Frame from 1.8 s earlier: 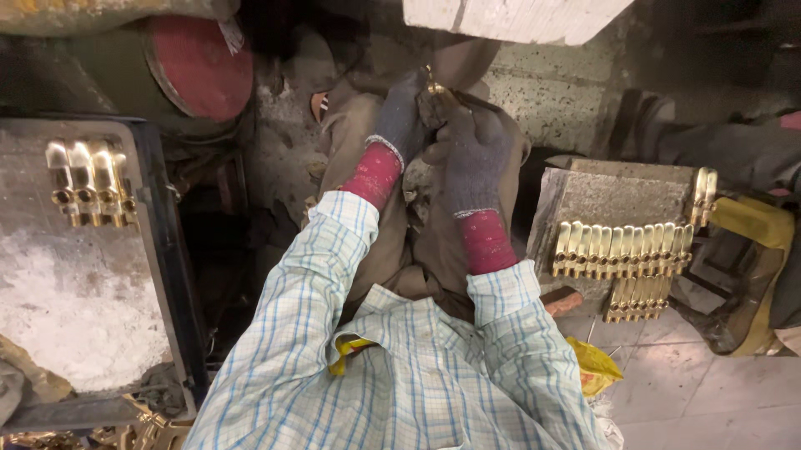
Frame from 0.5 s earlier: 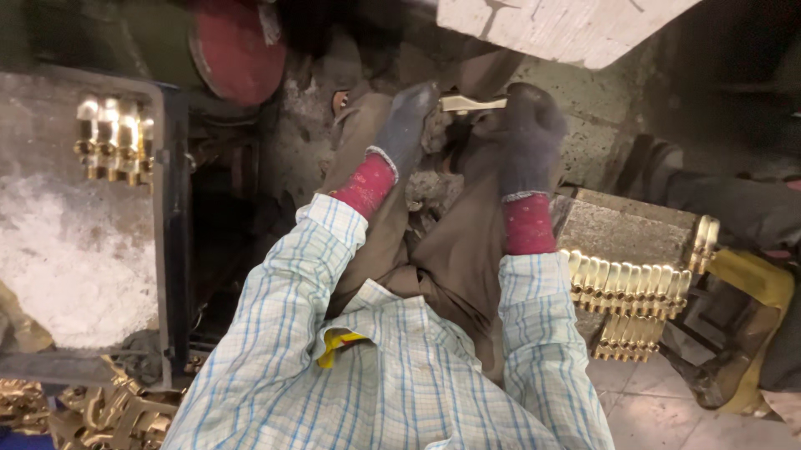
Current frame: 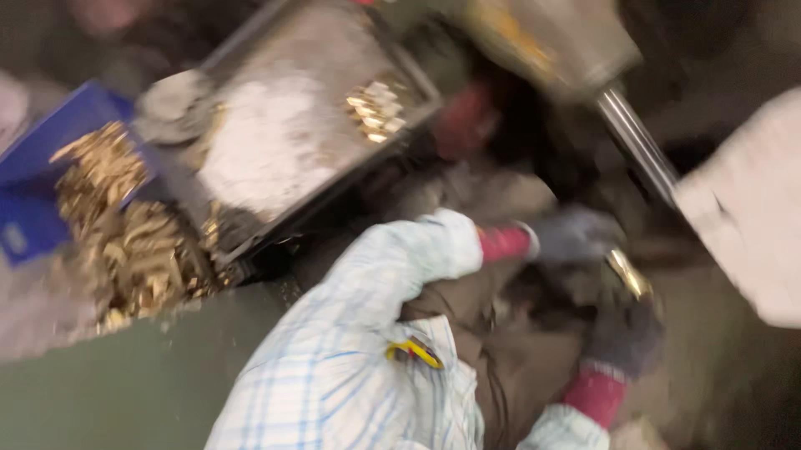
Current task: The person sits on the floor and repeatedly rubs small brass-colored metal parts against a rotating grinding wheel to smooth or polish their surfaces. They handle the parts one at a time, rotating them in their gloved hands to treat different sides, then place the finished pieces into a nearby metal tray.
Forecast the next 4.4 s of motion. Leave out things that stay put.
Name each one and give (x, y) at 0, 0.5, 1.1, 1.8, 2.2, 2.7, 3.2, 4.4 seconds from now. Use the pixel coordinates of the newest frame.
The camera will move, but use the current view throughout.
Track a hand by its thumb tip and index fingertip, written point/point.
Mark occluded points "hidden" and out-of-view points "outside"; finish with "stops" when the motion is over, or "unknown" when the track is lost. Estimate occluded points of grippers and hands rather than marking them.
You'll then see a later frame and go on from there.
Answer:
brass lever handle: (628, 274) (629, 262) (628, 265) (619, 234) (619, 327) (624, 299) (641, 283) (637, 287)
left hand: (610, 255)/(621, 247) (615, 244)/(621, 236) (631, 237)/(619, 248) (627, 210)/(610, 223) (562, 292)/(577, 281) (634, 262)/(637, 270) (626, 255)/(626, 258) (635, 265)/(643, 278)
right hand: (600, 289)/(623, 290) (602, 268)/(635, 274) (619, 280)/(630, 288) (612, 262)/(617, 274) (594, 318)/(603, 306) (599, 316)/(603, 310) (655, 279)/(650, 275) (602, 307)/(626, 311)

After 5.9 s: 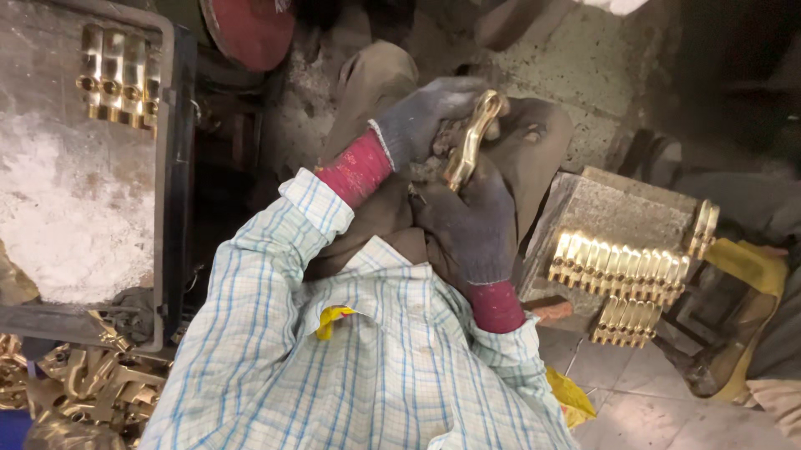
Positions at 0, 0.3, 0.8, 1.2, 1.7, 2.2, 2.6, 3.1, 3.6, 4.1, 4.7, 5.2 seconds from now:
brass lever handle: (473, 138) (483, 143) (480, 141) (479, 140) (478, 137) (477, 137) (470, 131) (465, 79) (465, 75) (466, 67) (472, 78) (462, 74)
left hand: (477, 109)/(498, 109) (480, 104)/(509, 109) (484, 97)/(508, 103) (481, 98)/(503, 101) (477, 94)/(501, 98) (475, 90)/(498, 90) (454, 112)/(469, 97) (445, 57)/(460, 58) (455, 83)/(461, 65) (448, 57)/(455, 60) (440, 32)/(455, 40) (427, 28)/(438, 23)
right hand: (431, 184)/(439, 164) (428, 199)/(446, 188) (429, 190)/(470, 159) (433, 188)/(475, 154) (437, 190)/(482, 152) (437, 190)/(481, 154) (448, 184)/(445, 181) (448, 107)/(446, 115) (450, 91)/(447, 100) (456, 86)/(451, 90) (505, 75)/(497, 84) (496, 71)/(483, 75)

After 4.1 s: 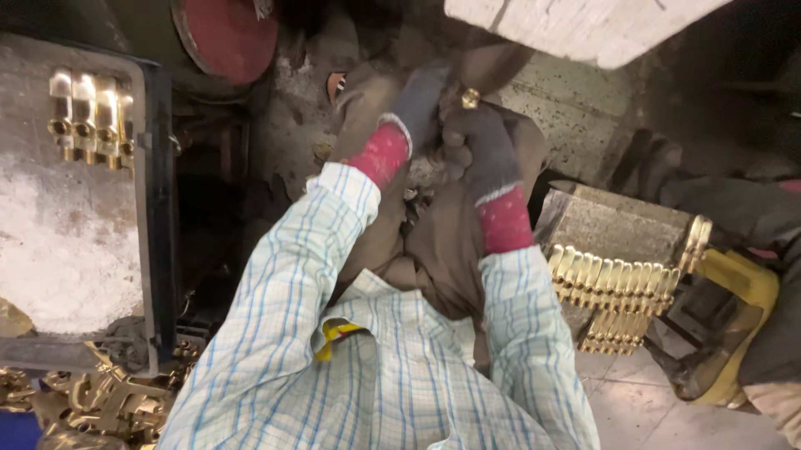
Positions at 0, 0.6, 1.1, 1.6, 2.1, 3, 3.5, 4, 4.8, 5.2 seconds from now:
brass lever handle: (469, 96) (478, 117) (469, 104) (447, 164) (428, 182) (16, 222) (26, 137) (32, 104) (91, 191) hidden
left hand: (451, 81)/(458, 84) (444, 63)/(459, 69) (431, 52)/(441, 48) (448, 70)/(466, 97) (412, 128)/(422, 122) (84, 223)/(67, 221) (59, 153)/(54, 151) (49, 120)/(43, 114) (98, 212)/(95, 203) (116, 180)/(135, 177)
right hand: (460, 120)/(454, 123) (509, 108)/(501, 116) (500, 101)/(487, 105) (431, 203)/(425, 187) (417, 212)/(412, 192) (332, 233)/(336, 199) (322, 231)/(326, 210) (328, 226)/(332, 206) (310, 246)/(307, 239) (537, 247)/(552, 241)

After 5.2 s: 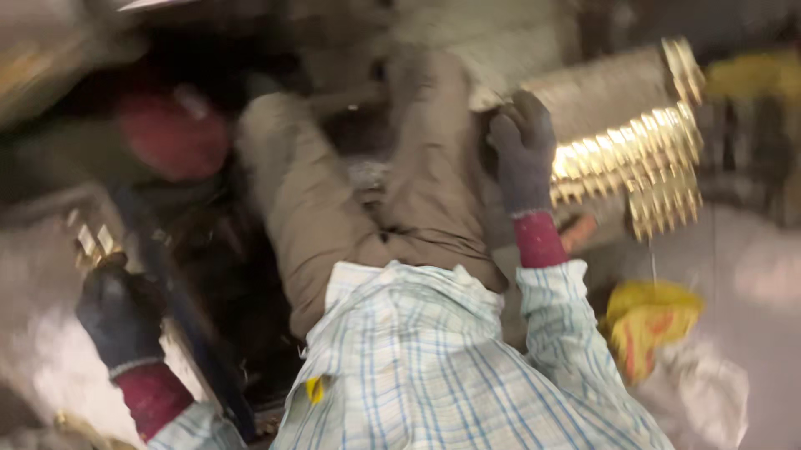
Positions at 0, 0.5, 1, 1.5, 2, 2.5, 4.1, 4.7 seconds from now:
brass lever handle: (677, 71) (677, 71) (677, 71) (677, 71) (677, 71) (677, 71) (454, 38) (367, 15)
orange-brown polishing compound bar: (576, 233) (631, 167) (572, 80) (380, 5) (560, 57) (626, 177) (616, 187) (616, 187)
left hand: (123, 268)/(138, 260) (306, 157)/(286, 128) (347, 101)/(355, 78) (361, 35)/(372, 45) (248, 40)/(270, 32) (269, 98)/(260, 82) (353, 61)/(374, 40) outside
right hand: (504, 119)/(516, 105) (591, 169)/(628, 176) (511, 127)/(569, 65) (371, 44)/outside (504, 100)/(539, 62) (607, 168)/(637, 174) (510, 65)/(520, 36) (402, 32)/(402, 14)

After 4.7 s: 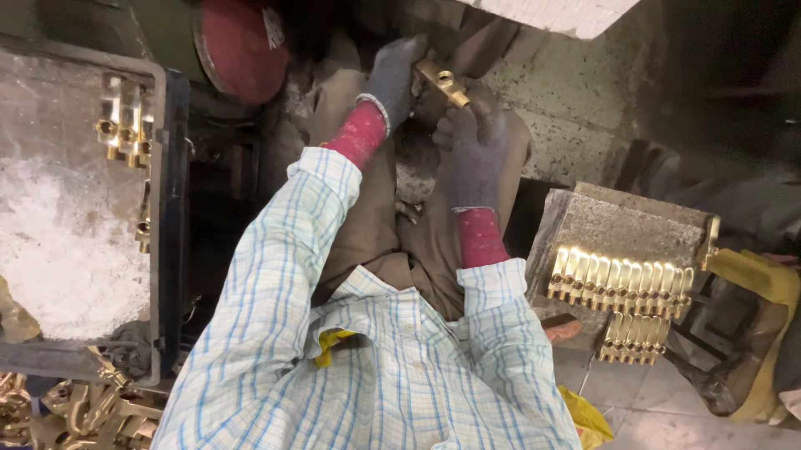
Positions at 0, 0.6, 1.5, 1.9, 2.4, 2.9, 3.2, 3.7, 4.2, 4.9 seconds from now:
brass lever handle: (441, 81) (449, 78) (462, 135) (468, 161) (485, 89) (479, 83) (489, 84) (485, 91) (492, 144) (468, 94)
left hand: (419, 37)/(428, 53) (410, 39)/(417, 55) (419, 134)/(422, 130) (428, 119)/(443, 120) (459, 96)/(460, 95) (443, 68)/(452, 71) (443, 74)/(451, 71) (446, 82)/(461, 95) (409, 125)/(395, 114) (444, 73)/(463, 79)
right hand: (463, 112)/(470, 98) (477, 97)/(476, 87) (436, 164)/(446, 149) (468, 195)/(460, 184) (502, 82)/(492, 70) (494, 94)/(498, 75) (534, 70)/(522, 83) (512, 98)/(510, 81) (505, 167)/(502, 148) (463, 94)/(463, 100)

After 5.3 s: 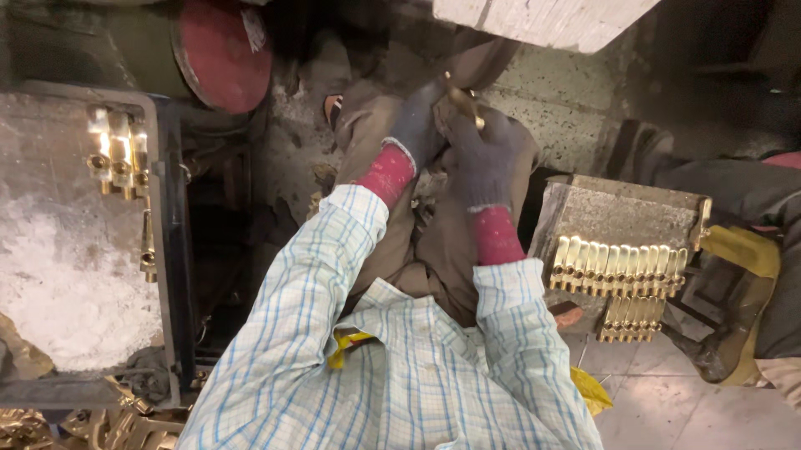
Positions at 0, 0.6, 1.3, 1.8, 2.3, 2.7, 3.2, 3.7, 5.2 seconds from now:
brass lever handle: (463, 103) (455, 103) (470, 113) (476, 121) (471, 123) (456, 100) (451, 101) (446, 83) (461, 86)
left hand: (443, 79)/(466, 91) (431, 88)/(445, 93) (448, 109)/(447, 98) (455, 116)/(459, 103) (448, 100)/(458, 109) (438, 81)/(452, 93) (436, 83)/(450, 90) (412, 62)/(428, 57) (428, 82)/(432, 71)
right hand: (456, 116)/(458, 108) (459, 119)/(455, 112) (479, 131)/(485, 112) (480, 140)/(490, 127) (472, 143)/(479, 131) (476, 126)/(473, 123) (472, 129)/(468, 122) (476, 116)/(463, 117) (464, 106)/(479, 88)

